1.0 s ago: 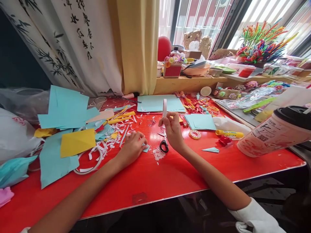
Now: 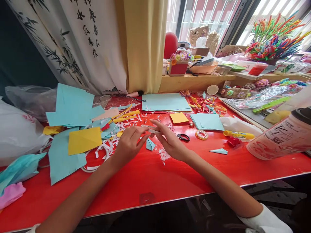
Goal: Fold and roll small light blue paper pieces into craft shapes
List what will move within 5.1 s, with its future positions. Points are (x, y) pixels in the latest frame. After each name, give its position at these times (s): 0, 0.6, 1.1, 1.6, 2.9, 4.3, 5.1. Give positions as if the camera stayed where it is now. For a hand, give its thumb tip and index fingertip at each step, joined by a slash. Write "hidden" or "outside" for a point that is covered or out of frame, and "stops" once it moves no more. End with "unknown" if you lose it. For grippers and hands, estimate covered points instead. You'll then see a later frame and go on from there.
white tape roll: (152, 130) (150, 129) (151, 132) (151, 140) (179, 135) (167, 149) (176, 133)
small folded light blue paper piece: (150, 144) (150, 144) (150, 144) (150, 144) (152, 145) (150, 137) (146, 132)
left hand: (147, 136)/(149, 130) (145, 138)/(148, 132) (145, 138)/(148, 133) (146, 137)/(151, 134) (152, 147)/(151, 146) (157, 145)/(156, 138) (145, 131)/(145, 126)
right hand: (157, 134)/(149, 122) (155, 137)/(149, 124) (153, 139)/(147, 126) (151, 140)/(149, 130) (173, 123)/(172, 128) (156, 137)/(157, 142) (173, 120)/(169, 121)

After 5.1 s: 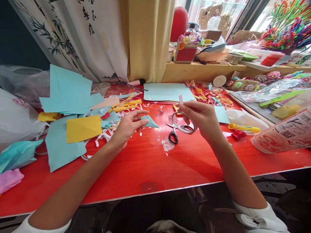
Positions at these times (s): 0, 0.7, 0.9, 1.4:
white tape roll: (184, 122) (151, 129) (153, 135) (153, 135)
small folded light blue paper piece: (149, 122) (144, 112) (152, 119) (155, 128)
left hand: (149, 120)/(148, 115) (145, 114)/(141, 110) (150, 120)/(151, 115) (152, 126)/(156, 122)
right hand: (181, 108)/(176, 110) (152, 136)/(149, 118) (154, 129)/(152, 117) (161, 125)/(159, 125)

